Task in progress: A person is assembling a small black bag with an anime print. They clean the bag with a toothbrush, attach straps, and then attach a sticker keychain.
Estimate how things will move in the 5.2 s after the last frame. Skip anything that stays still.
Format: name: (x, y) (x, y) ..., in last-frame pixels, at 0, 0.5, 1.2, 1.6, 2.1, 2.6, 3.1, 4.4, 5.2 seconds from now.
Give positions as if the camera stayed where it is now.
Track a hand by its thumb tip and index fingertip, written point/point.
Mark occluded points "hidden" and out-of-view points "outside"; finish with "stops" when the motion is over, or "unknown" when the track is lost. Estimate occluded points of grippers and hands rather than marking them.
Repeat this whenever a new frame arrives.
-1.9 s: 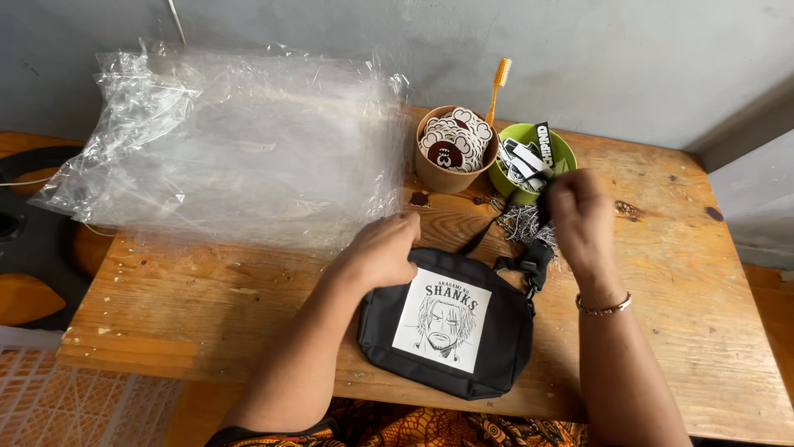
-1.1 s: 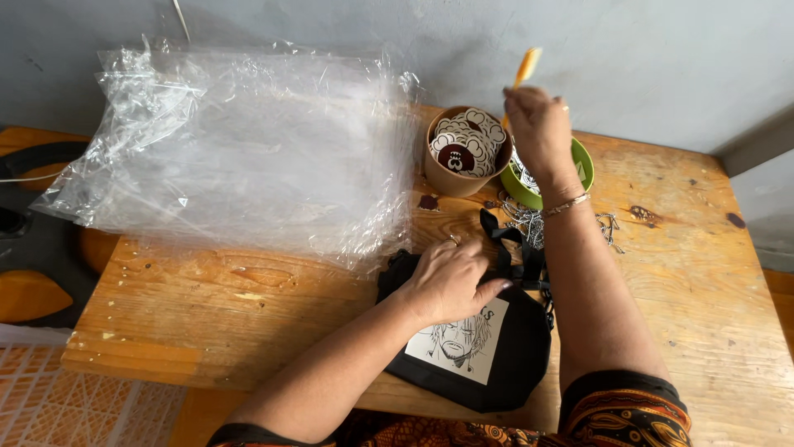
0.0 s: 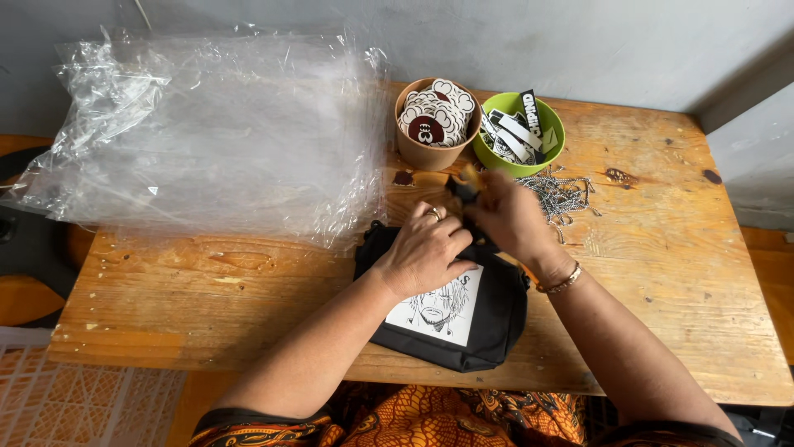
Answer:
small black shoulder bag with anime print: (443, 300) (438, 297) (480, 305) (460, 304) (445, 294) (448, 296) (446, 296) (438, 284) (434, 282)
orange toothbrush: (499, 228) (516, 255) (553, 261) (517, 243) (528, 238) (486, 224) (550, 198) (521, 205) (474, 256)
left hand: (471, 267)/(458, 248) (442, 244)/(435, 233) (371, 198)/(388, 198) (444, 230)/(446, 234) (452, 296)/(439, 232) (474, 327)/(468, 249) (471, 328)/(464, 250) (459, 294)/(440, 227) (462, 330)/(435, 225)
right hand: (465, 212)/(478, 181) (479, 256)/(487, 239) (523, 272)/(523, 261) (487, 260)/(502, 231) (503, 248)/(514, 232) (471, 233)/(480, 226) (535, 213)/(540, 198) (517, 218)/(516, 203) (479, 260)/(483, 252)

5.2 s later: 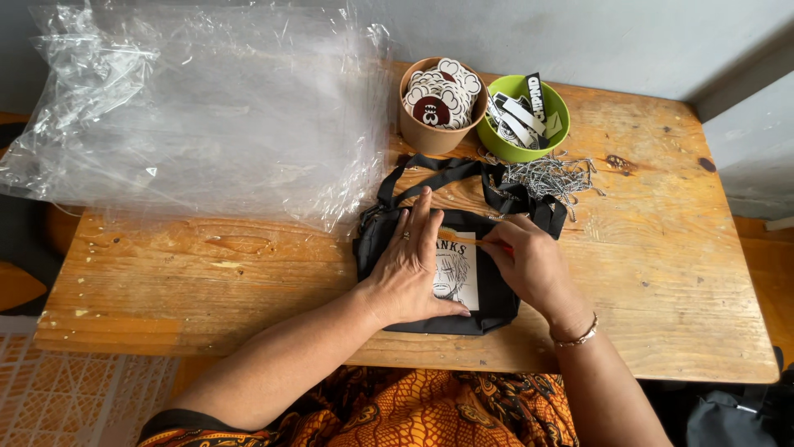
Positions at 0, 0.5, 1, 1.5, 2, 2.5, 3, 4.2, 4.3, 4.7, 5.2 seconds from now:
orange toothbrush: (479, 243) (465, 237) (524, 248) (515, 241) (522, 237) (592, 229) (548, 176) (527, 257) (503, 261) (533, 303) (476, 287)
left hand: (467, 317)/(441, 211) (462, 322)/(447, 201) (463, 322)/(447, 200) (461, 322)/(450, 206) (463, 317)/(450, 218) (470, 304)/(450, 226) (470, 300)/(451, 229) (467, 278)/(445, 214) (465, 272)/(444, 211) (451, 263)/(444, 209) (446, 264)/(445, 207)
right hand: (482, 248)/(486, 239) (472, 242)/(471, 240) (534, 255)/(535, 246) (528, 248)/(531, 239) (518, 258)/(529, 238) (588, 242)/(593, 235) (556, 185)/(553, 175) (546, 269)/(554, 266) (519, 268)/(526, 264) (550, 305)/(570, 312) (488, 285)/(492, 282)

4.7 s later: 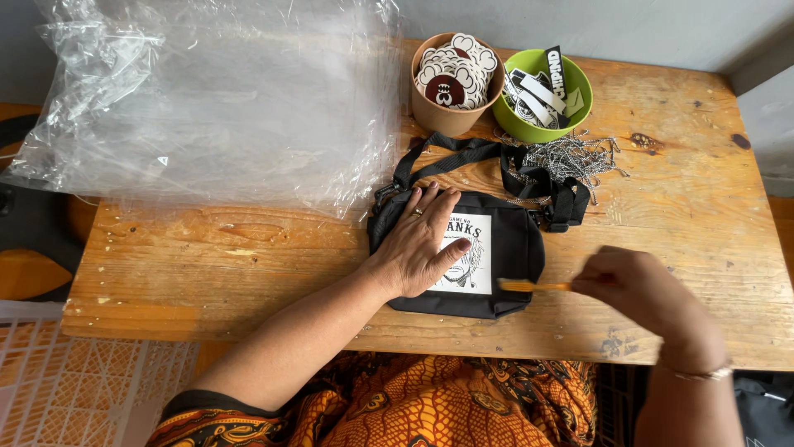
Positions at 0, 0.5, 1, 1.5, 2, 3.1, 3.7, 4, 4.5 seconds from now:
orange toothbrush: (551, 287) (491, 271) (460, 227) (437, 212) (526, 235) (542, 306) (551, 304) (556, 257) (575, 227)
left hand: (467, 247)/(458, 191) (462, 248)/(459, 189) (477, 286)/(463, 279) (479, 287)/(461, 272) (479, 294)/(450, 203) (467, 252)/(452, 184) (477, 275)/(467, 202) (480, 304)/(480, 227) (479, 309)/(466, 213)
right hand: (569, 289)/(590, 296) (504, 269)/(509, 266) (482, 232)/(481, 227) (455, 214)/(456, 210) (548, 241)/(548, 238) (561, 310)/(557, 310) (573, 305)/(566, 305) (576, 262)/(571, 259) (595, 236)/(590, 230)

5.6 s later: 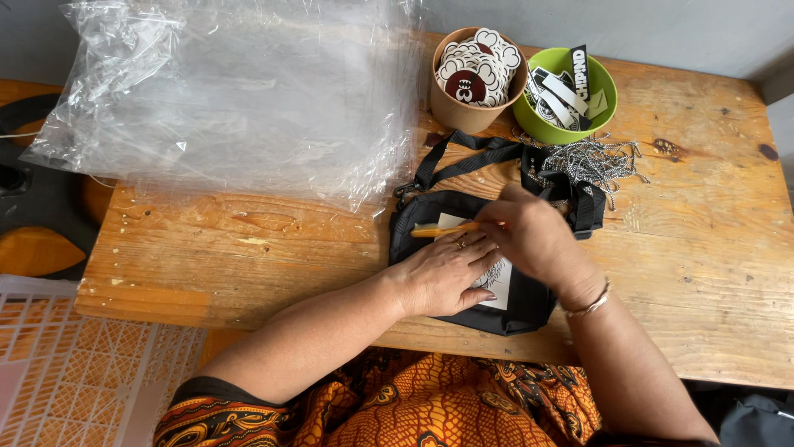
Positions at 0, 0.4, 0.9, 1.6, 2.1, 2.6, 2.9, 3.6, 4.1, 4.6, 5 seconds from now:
small black shoulder bag with anime print: (475, 261) (478, 257) (483, 263) (487, 244) (494, 240) (482, 252) (488, 249) (494, 248) (493, 246) (484, 241) (484, 243)
orange toothbrush: (459, 228) (513, 245) (522, 255) (590, 245) (545, 237) (541, 231) (509, 238) (493, 284) (540, 293) (546, 292) (580, 297)
left hand: (498, 299)/(504, 250) (489, 254)/(471, 205) (500, 267)/(485, 208) (508, 269)/(475, 190) (511, 273)/(482, 193) (489, 291)/(471, 192) (497, 299)/(472, 181) (503, 258)/(483, 183) (500, 262)/(482, 183) (492, 258)/(475, 188) (491, 259)/(477, 190)
right hand: (482, 227)/(478, 224) (537, 252)/(535, 246) (536, 262)/(539, 263) (612, 262)/(614, 254) (561, 251)/(566, 245) (558, 244)/(560, 238) (523, 251)/(528, 235) (495, 286)/(493, 286) (561, 297)/(554, 297) (569, 300)/(565, 297) (599, 305)/(597, 304)

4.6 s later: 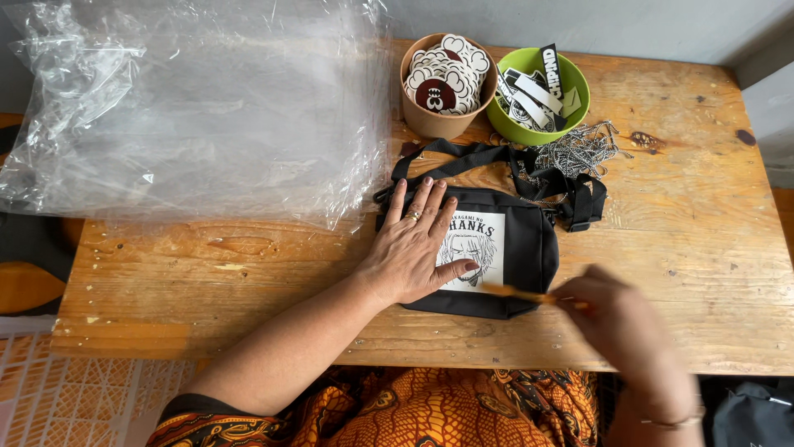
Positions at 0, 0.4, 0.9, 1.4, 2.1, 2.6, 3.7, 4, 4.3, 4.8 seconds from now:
orange toothbrush: (533, 297) (568, 300) (579, 269) (555, 283) (483, 254) (582, 280) (569, 253) (534, 291) (496, 285) (492, 265)
left hand: (476, 268)/(455, 197) (475, 270)/(457, 199) (476, 269)/(459, 201) (476, 272)/(460, 200) (473, 274)/(459, 190) (479, 273)/(463, 196) (478, 271)/(459, 192) (478, 272)/(461, 192) (479, 273)/(458, 194) (485, 285)/(463, 206)
right hand: (557, 303)/(553, 301) (587, 307)/(585, 306) (600, 276)/(600, 275) (557, 288)/(556, 281) (490, 256)/(486, 256) (605, 283)/(600, 280) (586, 263)/(584, 257) (553, 291)/(547, 291) (505, 285)/(504, 283) (508, 272)/(506, 266)

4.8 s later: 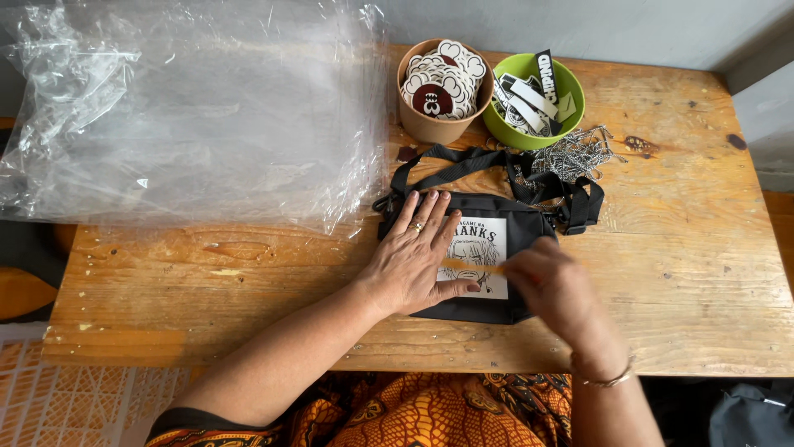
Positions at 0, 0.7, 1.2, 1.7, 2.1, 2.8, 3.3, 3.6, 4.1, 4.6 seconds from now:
small black shoulder bag with anime print: (469, 257) (465, 263) (611, 278) (487, 274) (468, 264) (477, 272) (464, 262) stops
orange toothbrush: (489, 269) (550, 254) (783, 336) (486, 300) (529, 268) (540, 269) (557, 243) (489, 236) (552, 245) (569, 238)
left hand: (482, 290)/(459, 211) (478, 302)/(461, 215) (498, 285)/(487, 227) (442, 253)/(435, 207) (432, 220)/(432, 204) (457, 232)/(449, 197) (475, 285)/(440, 204) (481, 295)/(444, 202) stops
right hand: (505, 276)/(503, 270) (537, 271)/(556, 267) (716, 301)/(751, 312) (466, 302)/(464, 287) (517, 283)/(551, 257) (560, 285)/(558, 273) (579, 256)/(585, 250) (501, 244)/(500, 240) (574, 249)/(575, 250) (589, 243)/(594, 240)

